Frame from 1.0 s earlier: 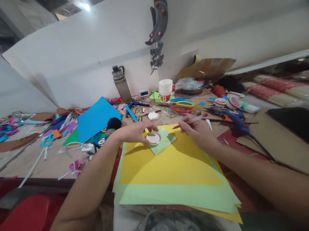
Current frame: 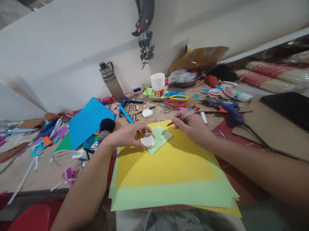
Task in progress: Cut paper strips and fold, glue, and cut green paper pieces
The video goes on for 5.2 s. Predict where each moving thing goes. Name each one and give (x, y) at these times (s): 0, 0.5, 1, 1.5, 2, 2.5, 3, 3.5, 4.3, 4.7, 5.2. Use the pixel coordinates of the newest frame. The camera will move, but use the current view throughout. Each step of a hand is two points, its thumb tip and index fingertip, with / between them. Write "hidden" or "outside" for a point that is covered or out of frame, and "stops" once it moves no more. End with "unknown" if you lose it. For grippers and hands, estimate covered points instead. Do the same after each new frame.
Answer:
red pen with translucent barrel: (184, 116) (184, 117) (184, 118) (183, 120) (179, 115) (170, 117) (162, 129) (163, 128) (163, 128) (165, 124) (168, 122)
left hand: (147, 149)/(151, 133) (147, 150)/(153, 135) (146, 147)/(151, 136) (146, 148)/(151, 136) (146, 146)/(150, 135) (147, 143)/(151, 133) (147, 144)/(150, 133) (147, 146)/(151, 133) (147, 146)/(155, 134) (148, 145)/(155, 131) (151, 147)/(157, 134)
right hand: (172, 118)/(173, 123) (171, 118)/(173, 124) (172, 120)/(175, 126) (171, 120)/(174, 127) (165, 116)/(161, 119) (160, 118)/(157, 118) (153, 136)/(152, 129) (153, 137)/(152, 129) (154, 135)/(153, 129) (154, 128)/(154, 126) (158, 121)/(156, 123)

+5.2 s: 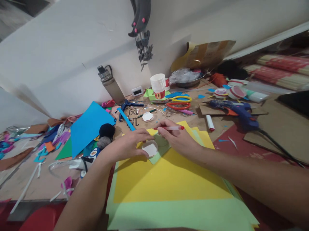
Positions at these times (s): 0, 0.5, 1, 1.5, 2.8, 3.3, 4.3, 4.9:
red pen with translucent barrel: (169, 128) (168, 125) (166, 127) (162, 131) (167, 144) (171, 173) (172, 174) (174, 136)
left hand: (151, 156)/(158, 141) (151, 155)/(157, 142) (151, 155)/(154, 143) (150, 155)/(154, 146) (151, 156)/(154, 148) (151, 156)/(155, 150) (151, 159)/(155, 152) (149, 156)/(154, 153)
right hand: (158, 127)/(156, 130) (159, 126)/(159, 132) (158, 129)/(160, 135) (154, 133)/(155, 139) (157, 149)/(161, 157) (160, 170)/(152, 171) (162, 170)/(155, 174) (161, 137)/(159, 137)

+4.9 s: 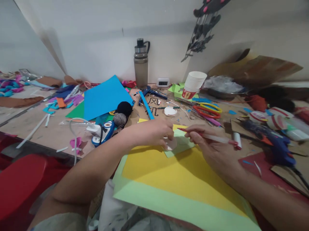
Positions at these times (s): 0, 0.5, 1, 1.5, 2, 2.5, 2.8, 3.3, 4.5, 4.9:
red pen with translucent barrel: (209, 136) (187, 137) (178, 137) (184, 135) (188, 124) (182, 123) (178, 121) (167, 119) (181, 118) (178, 119)
left hand: (166, 146)/(172, 144) (167, 145)/(172, 143) (173, 146)/(175, 145) (176, 155)/(168, 152) (178, 158)/(169, 151) stops
right hand: (191, 132)/(186, 132) (174, 137)/(172, 131) (172, 143)/(170, 133) (177, 134)/(173, 127) (177, 126)/(178, 135) (173, 125)/(175, 135) (172, 122)/(172, 131) (161, 123)/(162, 130) (175, 121)/(176, 129) (171, 122)/(172, 130)

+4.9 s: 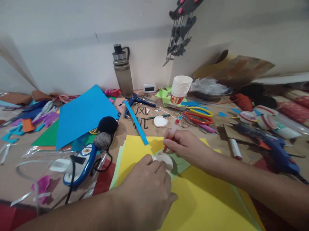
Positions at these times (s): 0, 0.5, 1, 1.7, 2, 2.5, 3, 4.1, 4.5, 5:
white round paper cup base: (164, 162) (164, 162) (165, 163) (168, 171) (164, 172) hidden hidden (160, 171) (163, 191) (159, 191)
red pen with translucent barrel: (171, 135) (158, 132) (153, 137) (180, 137) (156, 144) (139, 158) (137, 156) (164, 132) (235, 186) (184, 228)
left hand: (178, 195)/(166, 179) (179, 194)/(168, 176) (179, 194)/(166, 176) (174, 200)/(171, 182) outside/(179, 191) outside/(188, 193) outside/(190, 201) outside/(182, 194) (159, 171)/(164, 167) (160, 170)/(163, 166)
right hand: (164, 140)/(166, 149) (153, 139)/(156, 147) (149, 143)/(153, 150) (168, 139)/(170, 149) (148, 151)/(153, 162) (137, 164)/(147, 172) (137, 162)/(145, 167) (150, 140)/(158, 149) (201, 178)/(192, 176) (173, 207)/(159, 205)

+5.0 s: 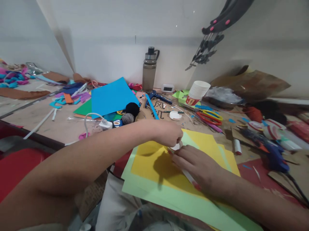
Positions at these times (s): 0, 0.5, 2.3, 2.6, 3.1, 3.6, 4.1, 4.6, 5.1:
white round paper cup base: (176, 146) (177, 146) (195, 117) (204, 120) (202, 124) stops
red pen with translucent barrel: (188, 175) (189, 173) (240, 135) (250, 134) (262, 129) (216, 142) (190, 143) (189, 142) (212, 130)
left hand: (174, 142)/(175, 143) (175, 145)/(173, 145) (185, 119)/(185, 120) (196, 121)/(196, 122) (199, 122)/(200, 121) (179, 137)/(179, 135) (175, 139)/(179, 136) (175, 139)/(180, 136) (175, 132)/(178, 132)
right hand: (181, 162)/(170, 162) (186, 163)/(174, 163) (229, 125)/(222, 122) (242, 126)/(230, 126) (256, 119)/(245, 121) (205, 140)/(195, 145) (179, 144)/(176, 150) (177, 142)/(175, 149) (198, 128)/(195, 132)

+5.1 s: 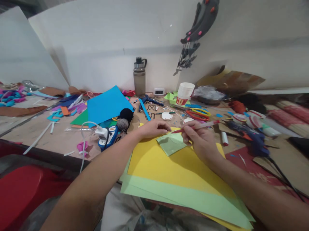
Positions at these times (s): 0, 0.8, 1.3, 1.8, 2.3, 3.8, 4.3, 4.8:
red pen with translucent barrel: (197, 126) (203, 117) (199, 118) (189, 128) (191, 139) stops
small folded light green paper: (171, 142) (169, 141) (173, 135) (170, 119) (159, 109) (155, 107) (152, 105) (148, 94)
red-handled scissors: (196, 116) (196, 116) (196, 116) (196, 116) (196, 116) hidden (187, 109) hidden
left hand: (168, 132)/(171, 132) (165, 143)/(166, 131) (172, 139)/(171, 134) (170, 119)/(168, 115) (161, 110)/(159, 106) (156, 111)/(155, 108) (157, 110)/(152, 107) (154, 97)/(149, 97)
right hand: (184, 126)/(183, 130) (196, 114)/(196, 120) (197, 111)/(196, 119) (182, 126)/(188, 135) (190, 118)/(190, 125) (185, 110)/(187, 107) (187, 106)/(189, 101) unknown

